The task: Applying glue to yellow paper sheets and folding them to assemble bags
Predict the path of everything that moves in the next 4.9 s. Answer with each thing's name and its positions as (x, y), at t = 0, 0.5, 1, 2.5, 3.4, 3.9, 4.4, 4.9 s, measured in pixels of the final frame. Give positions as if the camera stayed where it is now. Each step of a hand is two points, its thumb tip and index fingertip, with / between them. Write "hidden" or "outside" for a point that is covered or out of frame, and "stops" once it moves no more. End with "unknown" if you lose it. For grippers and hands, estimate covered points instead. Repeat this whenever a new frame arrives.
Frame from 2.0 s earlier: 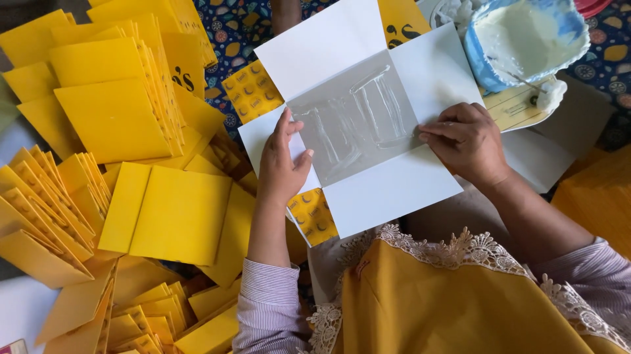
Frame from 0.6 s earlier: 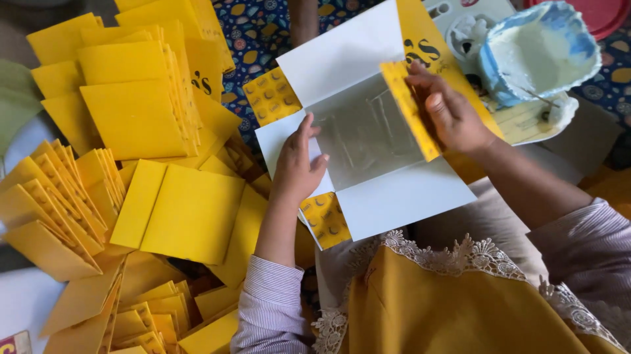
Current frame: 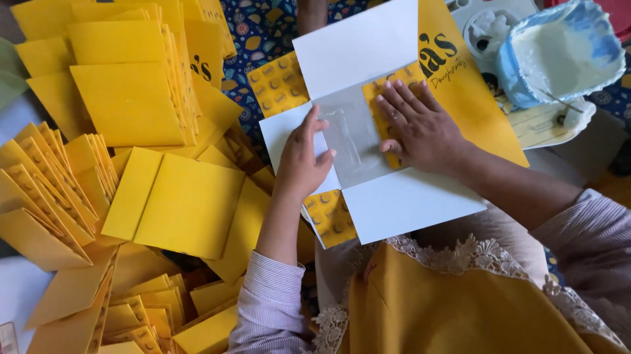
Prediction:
yellow paper sheet with white flaps: (367, 133) (367, 134) (365, 135) (364, 127) (370, 126) (371, 121) (368, 116) (384, 114)
left hand: (330, 150)/(315, 106) (275, 166)/(261, 145) (298, 161)/(250, 133) (381, 146)/(356, 104) (385, 143)/(353, 94) (388, 146)/(352, 95) (385, 141)/(345, 95) (342, 123)/(307, 87)
right hand: (379, 151)/(379, 96) (376, 156)/(375, 99) (375, 156)/(376, 100) (373, 134)/(370, 92) (382, 126)/(395, 67) (426, 73)/(425, 43) (487, 155)/(475, 141) (474, 165)/(455, 136)

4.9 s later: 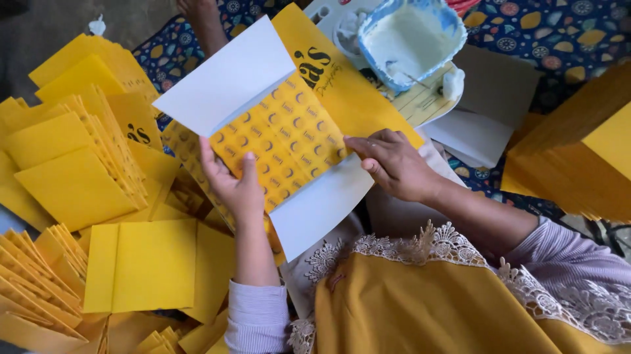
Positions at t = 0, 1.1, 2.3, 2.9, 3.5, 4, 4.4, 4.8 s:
yellow paper sheet with white flaps: (276, 141) (287, 145) (292, 163) stops
thin glue applicator stick: (416, 81) (416, 81) (406, 57) (411, 79) (399, 87) (414, 75) (381, 91) (306, 96)
left hand: (250, 157)/(201, 138) (282, 155)/(250, 132) (314, 171)/(290, 145) (317, 171)/(292, 146) (315, 171)/(291, 146) (311, 169)/(289, 146) (314, 169)/(288, 143) (320, 172)/(282, 133)
right hand: (366, 162)/(348, 139) (368, 187)/(346, 154) (422, 43)/(425, 33) (420, 75)/(425, 75) (410, 94)/(414, 93) (434, 70)/(449, 71) (413, 82)/(420, 75) (317, 98)/(323, 98)

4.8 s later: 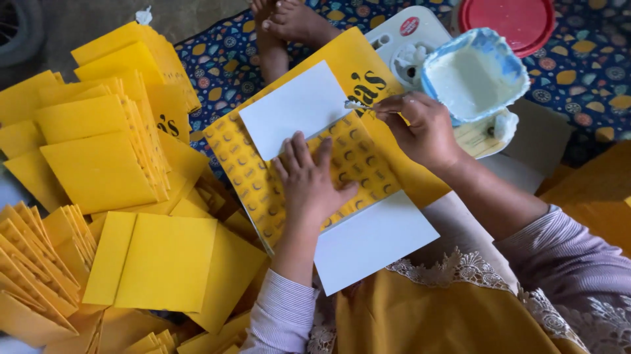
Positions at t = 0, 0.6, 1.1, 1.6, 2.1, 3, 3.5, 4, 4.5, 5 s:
thin glue applicator stick: (367, 107) (353, 107) (330, 78) (312, 69) (256, 99) (241, 148) (238, 135) (233, 107) (305, 62) (236, 113)
left hand: (360, 184)/(327, 140) (355, 180)/(325, 139) (352, 184)/(323, 140) (349, 184)/(322, 140) (347, 182)/(315, 141) (356, 183)/(316, 148) (355, 181)/(314, 150) (349, 179)/(316, 139) stops
right hand: (380, 111)/(387, 112) (369, 110)/(365, 111) (346, 76)/(342, 78) (326, 67)/(321, 65) (271, 92)/(265, 92) (247, 141)/(246, 141) (244, 128)/(245, 127) (241, 95)/(236, 94) (316, 46)/(313, 43) (245, 109)/(240, 106)

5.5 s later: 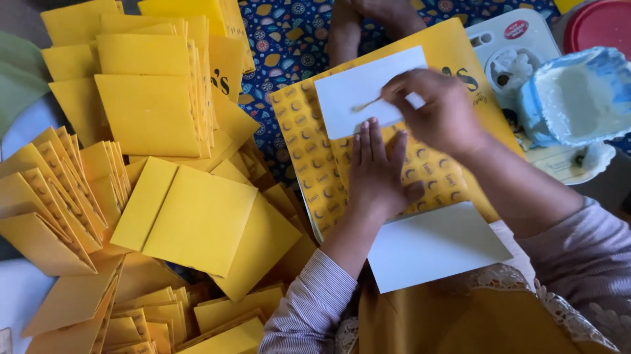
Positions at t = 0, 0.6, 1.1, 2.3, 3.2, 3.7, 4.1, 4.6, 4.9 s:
thin glue applicator stick: (371, 102) (440, 97) (431, 41) (562, 120) (571, 144) (583, 151) (585, 141) stops
left hand: (420, 187)/(401, 131) (420, 179)/(401, 128) (417, 179)/(400, 130) (417, 181)/(402, 127) (383, 166)/(389, 149) (357, 155)/(319, 99) (339, 160)/(352, 129) (360, 213)/(346, 141) (377, 147)/(382, 111)
right hand: (391, 98)/(386, 94) (469, 83)/(467, 81) (460, 28)/(459, 28) (576, 121)/(591, 130) (576, 160)/(595, 154) (583, 167)/(608, 149) (592, 205)/outside (374, 160)/(377, 108) (380, 163)/(383, 111)

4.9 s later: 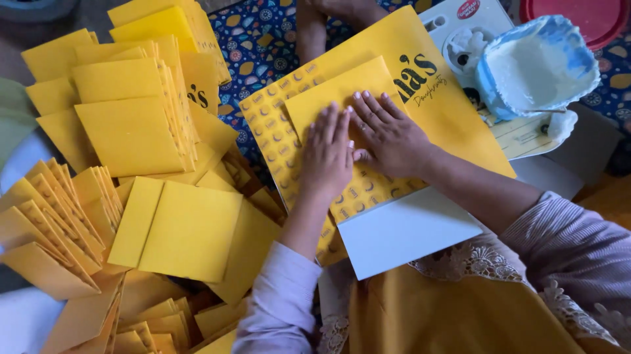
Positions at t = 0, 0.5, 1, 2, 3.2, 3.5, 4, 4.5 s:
yellow paper sheet with white flaps: (369, 165) (369, 165) (368, 163) (378, 150) (351, 118) stops
thin glue applicator stick: (542, 112) (542, 112) (542, 112) (542, 112) (571, 96) (569, 97) (563, 123) (587, 103)
left hand: (349, 145)/(348, 110) (375, 158)/(344, 114) (379, 168)/(344, 112) (340, 148)/(301, 123) (391, 162)/(372, 116) stops
right hand: (352, 160)/(349, 109) (362, 139)/(379, 92) (358, 163)/(361, 105) (423, 134)/(439, 89) (594, 91)/(611, 95) (611, 81)/outside (590, 123)/(603, 128) outside

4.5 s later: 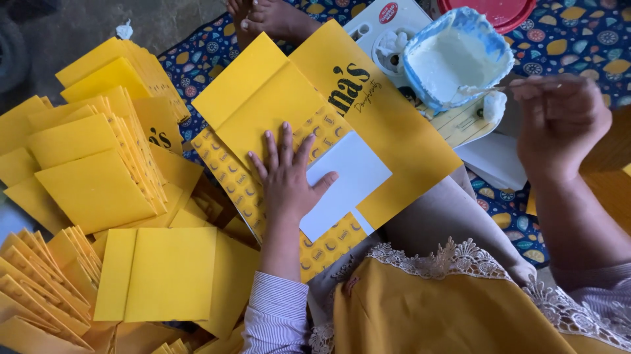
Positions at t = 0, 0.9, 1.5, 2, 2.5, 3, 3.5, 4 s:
yellow paper sheet with white flaps: (290, 143) (287, 139) (283, 139) (284, 140) (283, 142) (285, 142) (285, 144) (279, 152)
thin glue applicator stick: (488, 88) (464, 117) (354, 134) (377, 164) (361, 145) (362, 155) (377, 181) (324, 224)
left hand: (336, 173)/(311, 135) (333, 171)/(310, 134) (334, 172)/(307, 137) (316, 161)/(308, 137) (317, 164)/(306, 137) (316, 163)/(306, 136) (299, 156)/(298, 134) (260, 156)/(276, 131)
right hand: (529, 87)/(546, 98) (517, 102)/(539, 99) (372, 119)/(372, 119) (396, 155)/(396, 153) (373, 129)/(371, 130) (382, 148)/(377, 148) (401, 173)/(399, 172) (341, 221)/(338, 222)

